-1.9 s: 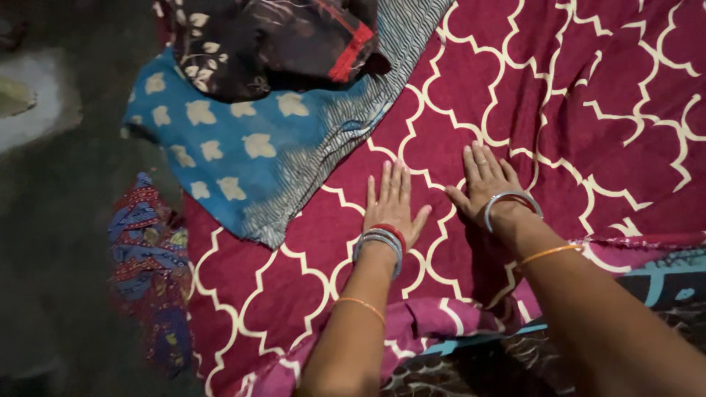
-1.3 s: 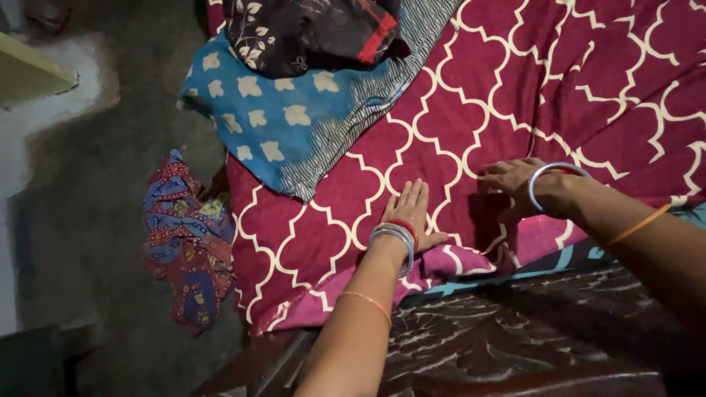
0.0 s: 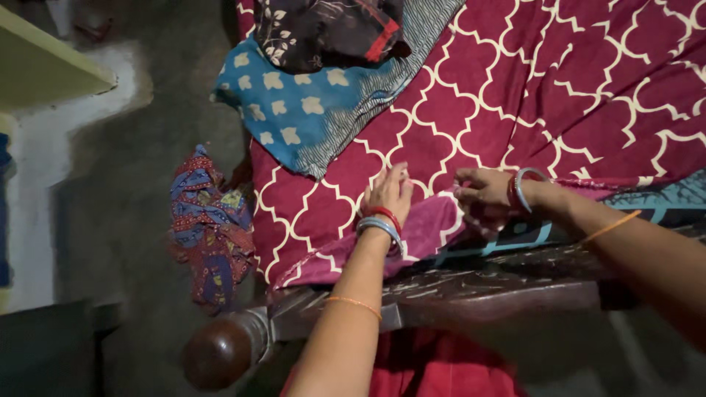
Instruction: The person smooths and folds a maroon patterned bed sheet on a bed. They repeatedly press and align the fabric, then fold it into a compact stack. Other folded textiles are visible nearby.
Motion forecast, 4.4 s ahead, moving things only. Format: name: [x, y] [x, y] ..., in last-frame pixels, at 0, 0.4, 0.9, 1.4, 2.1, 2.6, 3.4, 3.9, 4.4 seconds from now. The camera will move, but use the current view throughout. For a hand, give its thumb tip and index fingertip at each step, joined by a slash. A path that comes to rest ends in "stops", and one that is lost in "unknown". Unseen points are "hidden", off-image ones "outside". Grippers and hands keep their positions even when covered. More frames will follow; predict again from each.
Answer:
maroon patterned bed sheet: [485, 110] [489, 109] [485, 112] [478, 109] [501, 97] [550, 102] [546, 92] [538, 95] [528, 99]
left hand: [410, 182]/[405, 165] [421, 195]/[421, 192] [429, 271]/[429, 222] [418, 195]/[395, 148] [460, 141]/[435, 92] [525, 99]/[509, 44] [523, 111]/[501, 67] [521, 114]/[501, 71] [523, 141]/[503, 99]
right hand: [453, 191]/[456, 197] [459, 227]/[455, 201] [491, 251]/[474, 237] [456, 200]/[457, 176] [520, 156]/[510, 135] [607, 127]/[575, 98] [621, 142]/[613, 146] [571, 98]/[563, 77] [619, 144]/[639, 95]

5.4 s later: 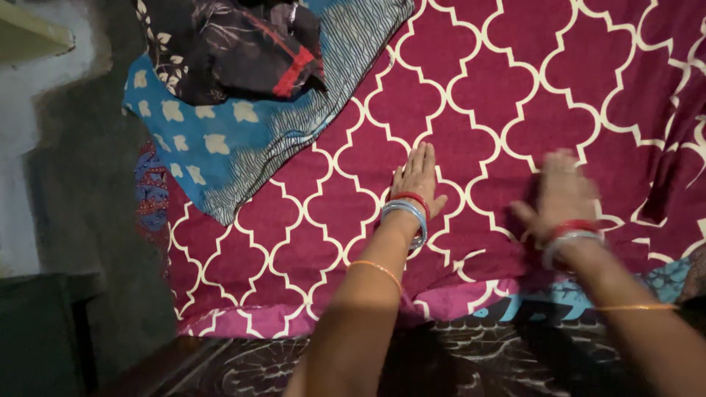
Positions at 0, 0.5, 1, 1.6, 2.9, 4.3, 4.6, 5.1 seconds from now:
maroon patterned bed sheet: [463, 154] [463, 159] [457, 169] [464, 176] [466, 188] [470, 161] [476, 148] [482, 139]
left hand: [445, 199]/[428, 143] [434, 226]/[419, 172] [448, 222]/[431, 163] [452, 234]/[436, 170] [449, 234]/[432, 167] [478, 148]/[460, 108] [489, 122]/[472, 79] [518, 99]/[518, 55]
right hand: [513, 205]/[556, 149] [560, 234]/[614, 189] [488, 242]/[503, 188] [507, 264]/[498, 248] [495, 228]/[505, 194] [560, 124]/[601, 90] [561, 124]/[602, 92] [568, 118]/[606, 90]

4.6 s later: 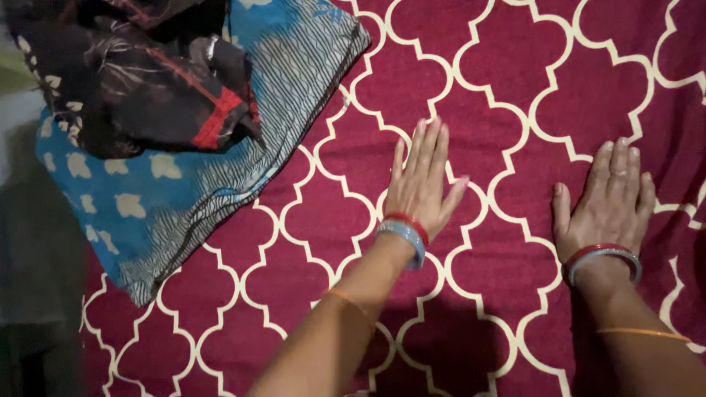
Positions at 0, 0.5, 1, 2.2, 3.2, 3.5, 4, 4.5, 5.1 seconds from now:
maroon patterned bed sheet: [452, 210] [461, 195] [459, 181] [517, 194] [517, 197] [524, 197] [501, 205] [471, 192] [470, 192]
left hand: [467, 177]/[442, 124] [503, 148]/[500, 93] [477, 78]/[454, 27] [536, 121]/[531, 72] [533, 120]/[530, 69] [534, 119]/[531, 68] [516, 132]/[510, 83] [404, 134]/[406, 124] [418, 135]/[419, 121]
right hand: [560, 184]/[612, 142] [568, 173]/[616, 138] [573, 169]/[620, 127] unknown

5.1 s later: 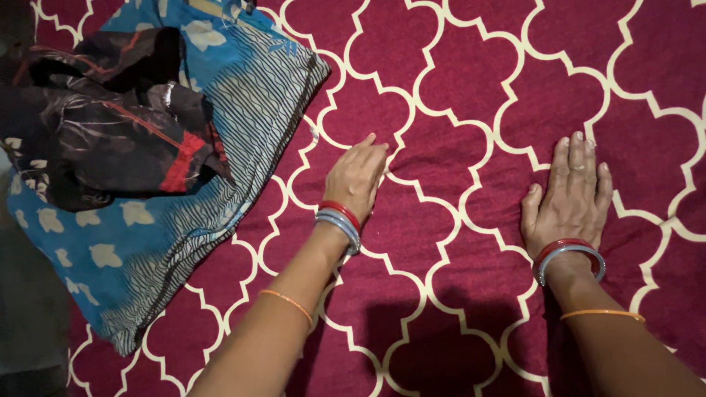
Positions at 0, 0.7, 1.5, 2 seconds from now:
maroon patterned bed sheet: [441, 210] [438, 216] [421, 220] [415, 219]
left hand: [384, 158]/[384, 144] [435, 158]/[447, 142] [369, 191]/[336, 156] [368, 196]/[337, 155]
right hand: [534, 186]/[567, 139] [533, 186]/[565, 139] [476, 166]/[516, 120] [428, 215]/[448, 169]

